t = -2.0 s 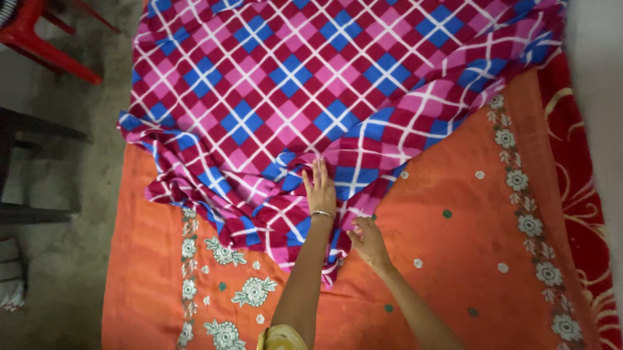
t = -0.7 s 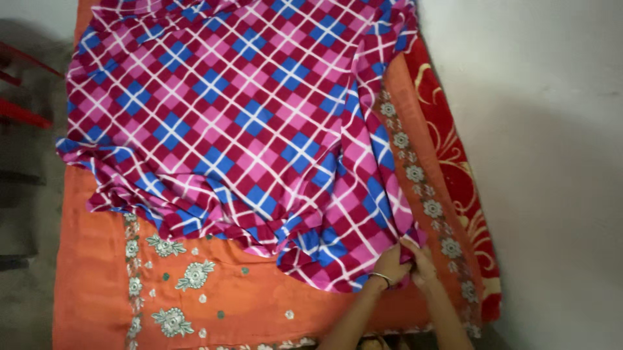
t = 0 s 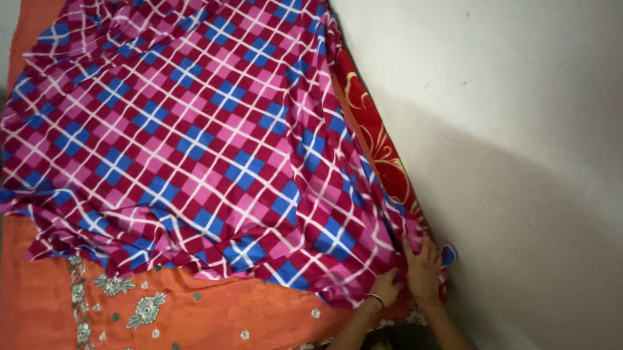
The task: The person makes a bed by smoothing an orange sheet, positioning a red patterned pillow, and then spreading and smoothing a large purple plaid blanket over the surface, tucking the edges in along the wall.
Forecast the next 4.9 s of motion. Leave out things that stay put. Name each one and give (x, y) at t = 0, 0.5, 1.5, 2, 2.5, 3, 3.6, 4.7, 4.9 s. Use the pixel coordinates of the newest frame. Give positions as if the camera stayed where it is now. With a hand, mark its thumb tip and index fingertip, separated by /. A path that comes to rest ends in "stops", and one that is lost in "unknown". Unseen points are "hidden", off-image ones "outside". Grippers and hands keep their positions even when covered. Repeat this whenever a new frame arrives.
pink and blue plaid blanket: (200, 141) (213, 141) (214, 146) (222, 154) (224, 163) (230, 163) (219, 173) (194, 177) (179, 180)
left hand: (405, 282)/(396, 273) (423, 288)/(425, 272) (281, 290)/(273, 271) (261, 287)/(257, 282) (236, 271)/(228, 262) (215, 277)/(216, 274) (215, 301)/(218, 293) (134, 306)/(145, 298) (140, 318)/(151, 308)
right hand: (421, 261)/(411, 231) (414, 263)/(408, 239) (312, 292)/(312, 260) (267, 286)/(260, 264) (264, 294)/(260, 280) (264, 291)/(254, 282) (226, 312)/(211, 292) (192, 339)/(180, 314) outside/(128, 307)

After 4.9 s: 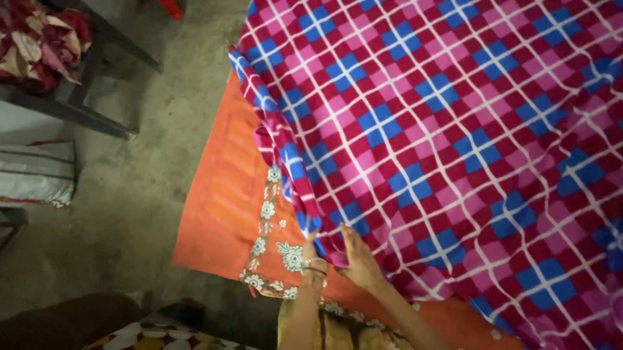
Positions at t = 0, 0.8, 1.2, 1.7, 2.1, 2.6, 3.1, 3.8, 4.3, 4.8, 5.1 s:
pink and blue plaid blanket: (443, 131) (360, 138) (345, 139) (334, 139) (323, 146) (300, 156) (301, 167) (324, 168) (364, 180) (387, 186) (392, 184)
left hand: (317, 229)/(323, 224) (262, 223)/(272, 219) (231, 203)/(242, 197) (236, 226)/(237, 219) (204, 222)/(199, 219) (185, 228)/(183, 229) (186, 258)/(175, 268) (268, 273)/(259, 248) (287, 298)/(285, 295) (344, 307)/(341, 294) (378, 320)/(381, 290)
right hand: (337, 268)/(343, 223) (268, 255)/(274, 221) (280, 255)/(275, 236) (245, 251)/(238, 227) (246, 259)/(236, 248) (213, 278)/(224, 252) (218, 293)/(216, 260) (300, 276)/(296, 253) (308, 308)/(306, 301) (376, 290)/(374, 273) (399, 303)/(399, 286)

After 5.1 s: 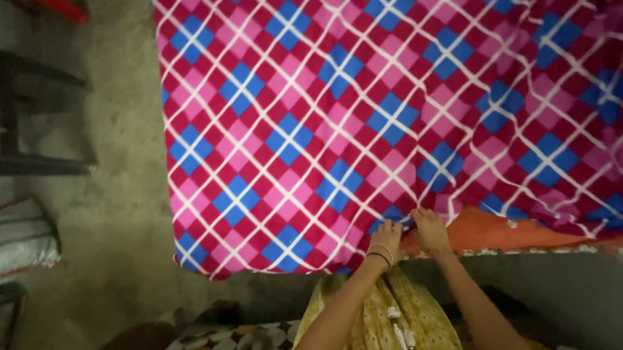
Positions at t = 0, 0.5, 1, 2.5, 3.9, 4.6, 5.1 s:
pink and blue plaid blanket: (375, 117) (363, 117) (382, 113) (423, 61) (473, 43) (470, 31) (517, 20)
left hand: (404, 251)/(398, 223) (414, 246)/(407, 241) (454, 244)/(453, 222) (617, 245)/(591, 214) (617, 216)/(608, 193) (618, 238)/(595, 206) outside
right hand: (419, 229)/(413, 214) (458, 215)/(463, 213) (490, 211)/(485, 205) (567, 253)/(570, 244) outside outside outside

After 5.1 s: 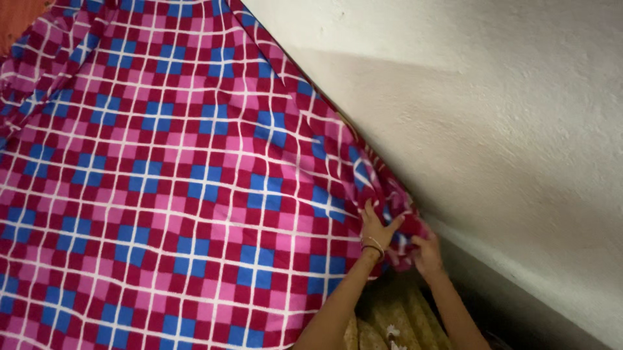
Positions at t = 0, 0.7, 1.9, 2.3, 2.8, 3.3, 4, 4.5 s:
pink and blue plaid blanket: (185, 170) (171, 176) (170, 175) (170, 175) (175, 177) (186, 169) (181, 157) (163, 146)
left hand: (400, 218)/(367, 199) (388, 230)/(364, 212) (361, 222)/(337, 216) (362, 227)/(332, 214) (374, 215)/(339, 210) (417, 261)/(390, 218) (371, 229)/(370, 220) (331, 169)/(322, 159)
right hand: (413, 237)/(417, 217) (396, 222)/(414, 206) (374, 254)/(381, 243) (410, 267)/(411, 252) (369, 211)/(362, 208) (384, 209)/(396, 185) (377, 199)/(380, 183) (340, 144)/(347, 121)

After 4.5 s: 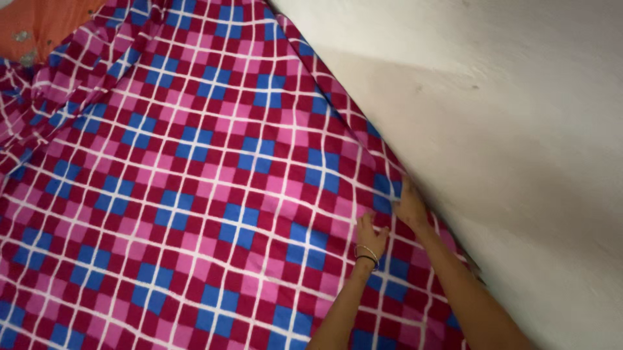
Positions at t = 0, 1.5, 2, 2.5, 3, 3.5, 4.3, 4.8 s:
pink and blue plaid blanket: (200, 185) (197, 158) (198, 154) (203, 145) (199, 159) (198, 160) (192, 158) (181, 164)
red bedding with gold floral pattern: hidden (352, 130) (348, 125) hidden hidden hidden hidden (319, 116)
left hand: (386, 229)/(374, 215) (338, 157)/(331, 138) (336, 149)/(320, 150) (347, 139)/(330, 118) (347, 150)/(320, 157) (339, 153)/(325, 160) (326, 141)/(306, 149) (312, 163)/(312, 165)
right hand: (394, 198)/(405, 173) (370, 178)/(370, 168) (363, 175)/(362, 159) (376, 180)/(374, 171) (379, 181)/(375, 175) (384, 158)/(377, 161) (359, 179)/(355, 165) (354, 182)/(347, 173)

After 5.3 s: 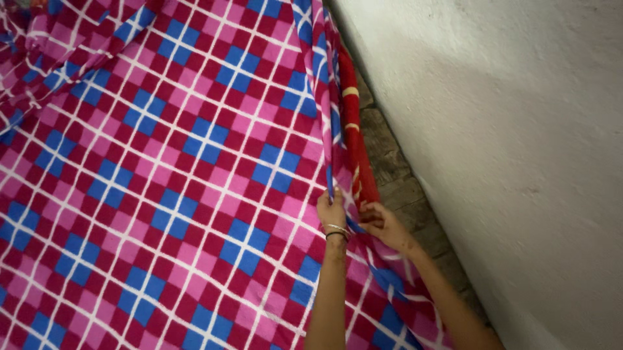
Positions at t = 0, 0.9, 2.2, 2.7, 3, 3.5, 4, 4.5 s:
pink and blue plaid blanket: (185, 170) (178, 173) (207, 164) (208, 162) (207, 164) (202, 165) (197, 166) (204, 163)
left hand: (337, 188)/(338, 190) (322, 192)/(325, 188) (389, 202)/(368, 195) (390, 196)/(349, 197) (376, 197)/(351, 196) (363, 199)/(350, 194) (371, 190)/(343, 188) (389, 210)/(395, 195)
right hand: (364, 227)/(362, 212) (356, 216)/(358, 203) (404, 196)/(402, 194) (397, 203)/(396, 199) (399, 201)/(401, 193) (419, 202)/(424, 183) (391, 199)/(387, 200) (397, 189)/(413, 175)

